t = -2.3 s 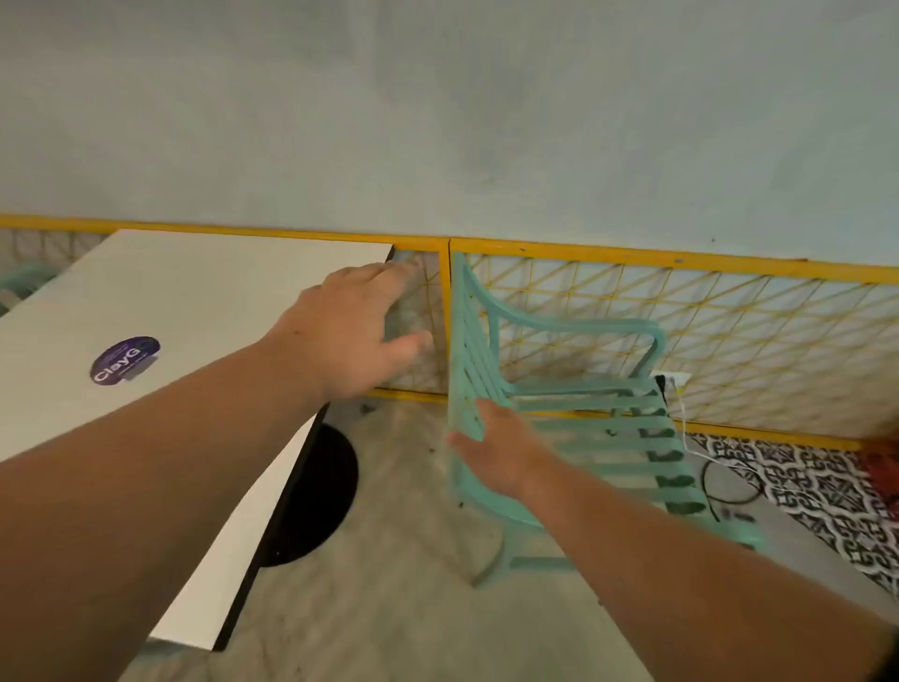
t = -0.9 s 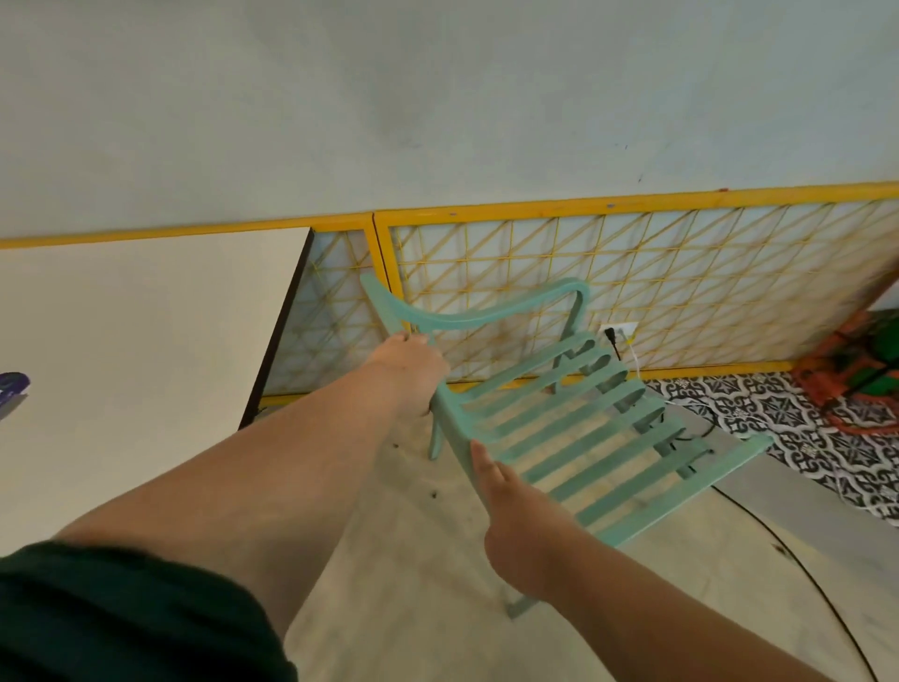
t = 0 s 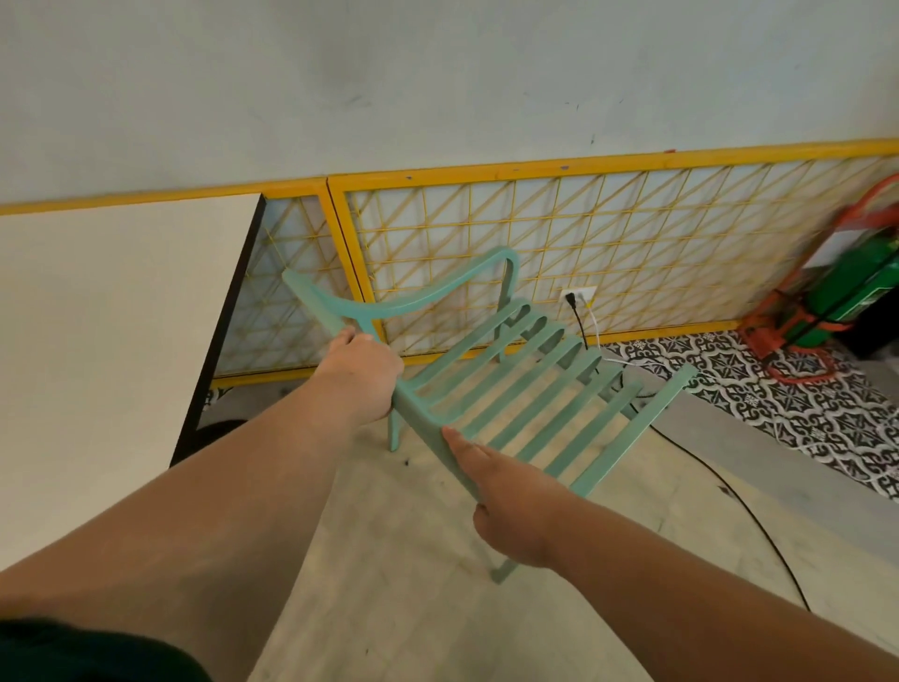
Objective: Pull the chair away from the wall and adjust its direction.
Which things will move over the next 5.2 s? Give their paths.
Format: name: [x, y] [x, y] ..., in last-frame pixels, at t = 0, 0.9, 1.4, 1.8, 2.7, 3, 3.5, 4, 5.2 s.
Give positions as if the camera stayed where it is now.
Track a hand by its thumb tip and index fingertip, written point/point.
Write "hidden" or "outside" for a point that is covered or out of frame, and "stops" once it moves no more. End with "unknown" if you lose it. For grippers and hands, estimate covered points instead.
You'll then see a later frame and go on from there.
mint green slatted armchair: [499, 404] [516, 425] [503, 418] [515, 410] [516, 421] [525, 434] [524, 445] [524, 445] [529, 423]
left hand: [379, 389]/[387, 383] [412, 460]/[415, 446] [362, 444]/[369, 377] [366, 445]/[367, 386] [386, 439]/[374, 437] [400, 471]/[393, 478] [451, 513]/[426, 530] [486, 538]/[457, 547] [575, 516]/[565, 513]
right hand: [486, 498]/[445, 413] [543, 543]/[555, 454] [470, 489]/[514, 511] [526, 484]/[571, 499] [587, 500]/[634, 499] [619, 519]/[657, 500] [658, 470]/[695, 483] [655, 441]/[669, 431] [680, 407]/[766, 392]

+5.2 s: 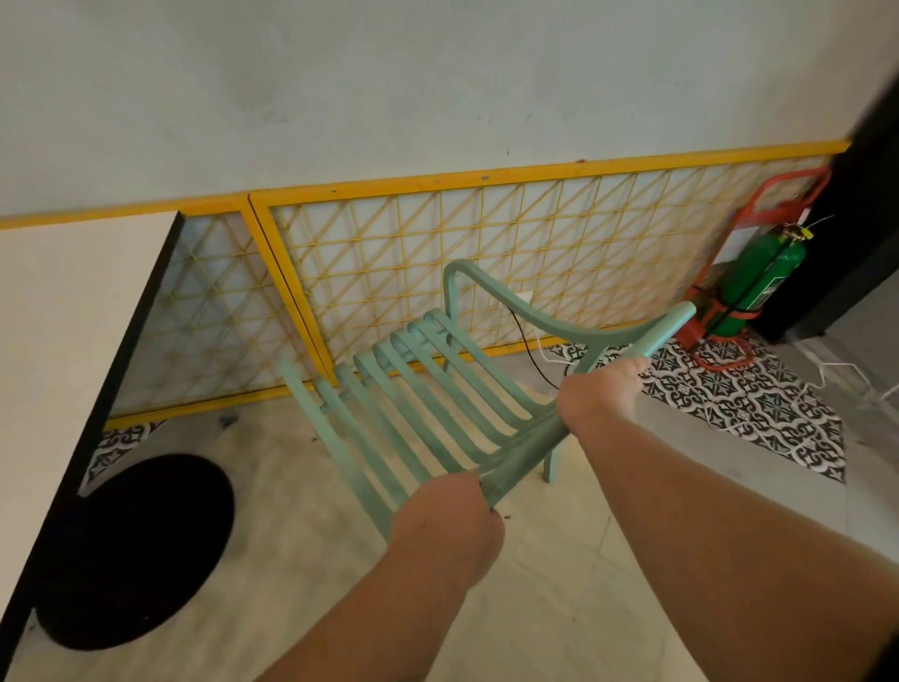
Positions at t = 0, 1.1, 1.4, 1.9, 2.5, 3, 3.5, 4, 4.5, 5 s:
mint green slatted armchair: [449, 415] [471, 426] [494, 434] [497, 435] [474, 450] [470, 446] [453, 436] [436, 431] [462, 418] [464, 407]
left hand: [487, 496]/[479, 496] [546, 521]/[551, 480] [623, 543]/[629, 511] [674, 545]/[631, 479] [457, 498]/[418, 476] [457, 502]/[406, 505] [458, 507]/[406, 515] [466, 497]/[414, 525] [652, 483]/[614, 403] [588, 389]/[598, 351]
right hand: [584, 384]/[657, 363] [617, 354]/[671, 319] [642, 347]/[680, 310] [633, 427]/[658, 377] [640, 426]/[670, 373] [640, 420]/[666, 359] [615, 389]/[621, 327] [593, 352]/[583, 300] [620, 406]/[606, 374] [606, 365]/[609, 325]

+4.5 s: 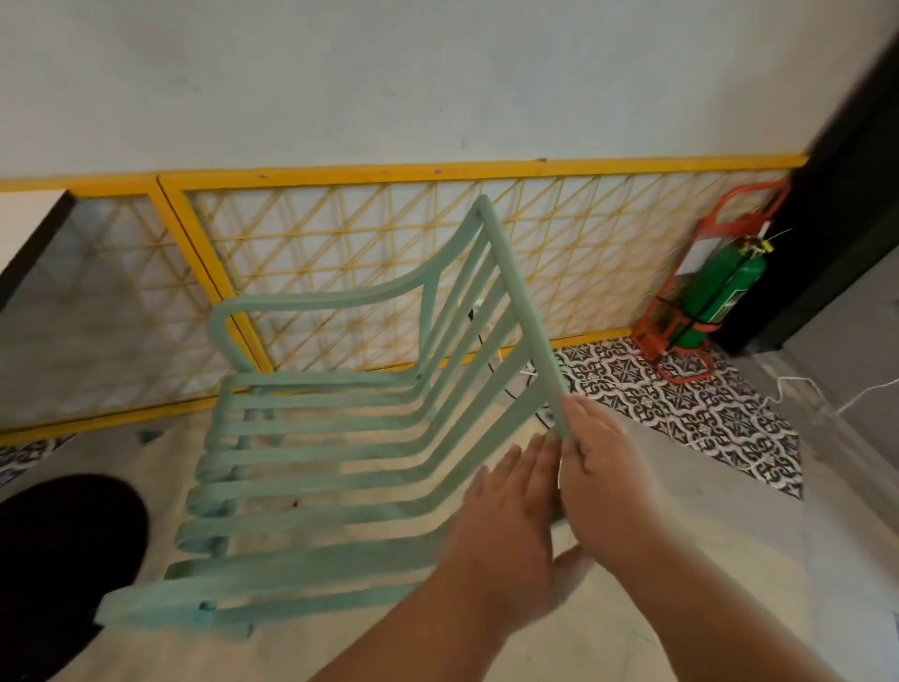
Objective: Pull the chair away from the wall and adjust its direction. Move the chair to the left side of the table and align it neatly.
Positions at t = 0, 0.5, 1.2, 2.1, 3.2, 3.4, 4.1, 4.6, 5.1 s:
mint green slatted armchair: [372, 450] [375, 436] [367, 429] [357, 431] [351, 447] stops
left hand: [599, 535]/[558, 432] [530, 413]/[542, 367] [342, 522]/[331, 510] [344, 529]/[335, 534] unknown
right hand: [564, 436]/[550, 396] [550, 385]/[556, 336] [449, 491]/[453, 472] [452, 483]/[459, 476] outside outside/[142, 110] unknown

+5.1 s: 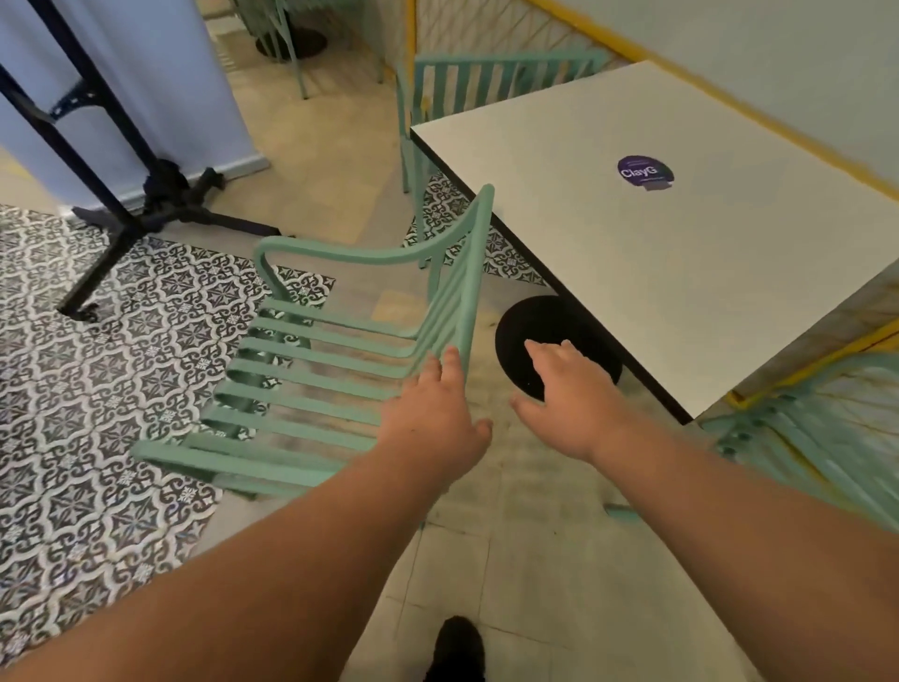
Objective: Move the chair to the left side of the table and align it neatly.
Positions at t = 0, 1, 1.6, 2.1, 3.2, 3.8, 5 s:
mint green slatted armchair: [351, 380] [330, 377] [290, 387] [296, 384] [309, 372] [311, 368] [303, 354]
left hand: [490, 415]/[447, 337] [382, 459]/[381, 366] [278, 477]/[307, 388] [364, 391]/[336, 334] [342, 405]/[354, 366] [321, 425]/[334, 385] [365, 394]/[354, 355]
right hand: [509, 393]/[529, 339] [417, 367]/[412, 325] [348, 397]/[355, 350] [380, 366]/[386, 295] [370, 393]/[403, 339] [353, 400]/[392, 361] [369, 360]/[419, 342]

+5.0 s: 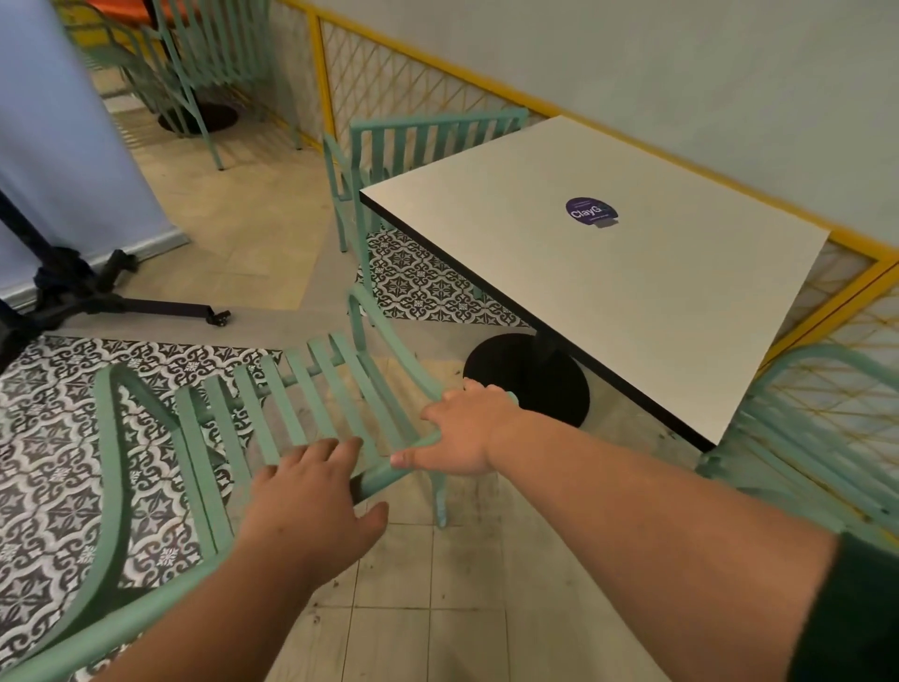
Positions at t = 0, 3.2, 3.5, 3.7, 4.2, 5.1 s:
mint green slatted armchair: [274, 450] hidden hidden hidden [280, 466] [237, 473]

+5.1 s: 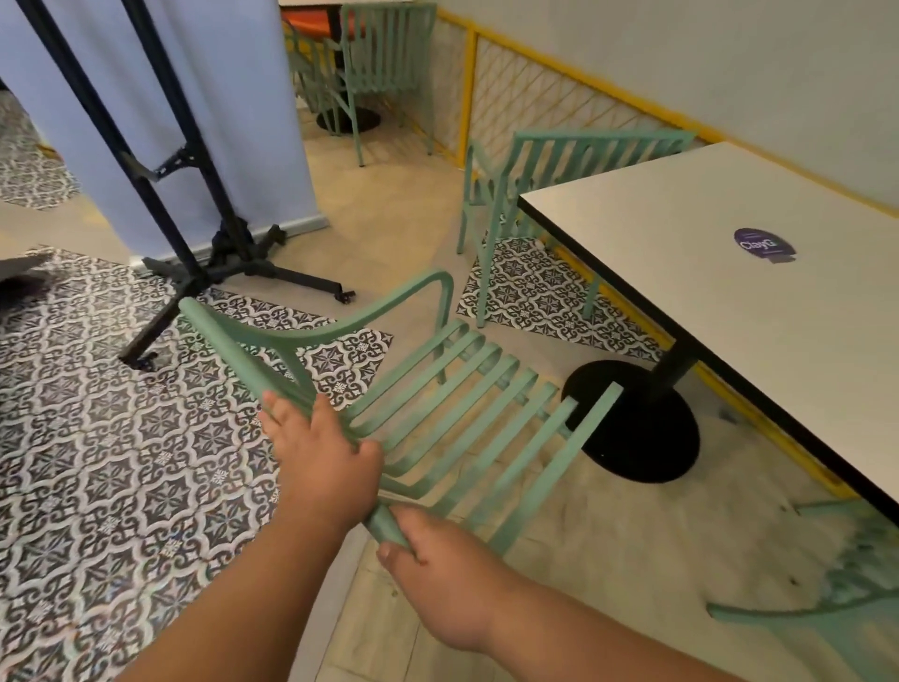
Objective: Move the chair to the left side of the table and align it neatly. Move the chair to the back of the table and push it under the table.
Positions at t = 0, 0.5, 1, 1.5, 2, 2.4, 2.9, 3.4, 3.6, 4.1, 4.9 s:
mint green slatted armchair: [428, 429] [417, 419] [417, 419] [418, 417] [421, 403] [427, 422] [434, 424] [450, 427] [466, 427] [476, 422] [385, 394]
left hand: [361, 438]/[309, 393] [326, 412]/[296, 366] [322, 391]/[304, 349] [325, 387]/[308, 344] [400, 428]/[372, 384] [391, 431]/[380, 389] [394, 429]/[387, 384] [383, 425]/[381, 388] [421, 440]/[411, 400] [411, 409]/[401, 371] [176, 270]/[181, 175]
right hand: [377, 539]/[371, 515] [329, 502]/[333, 501] [314, 473]/[323, 478] [312, 473]/[319, 479] [427, 473]/[437, 444] [467, 505]/[466, 486] [472, 512]/[472, 497] [480, 524]/[476, 512] [508, 532]/[502, 512] [384, 534]/[392, 489] [358, 321]/[413, 278]

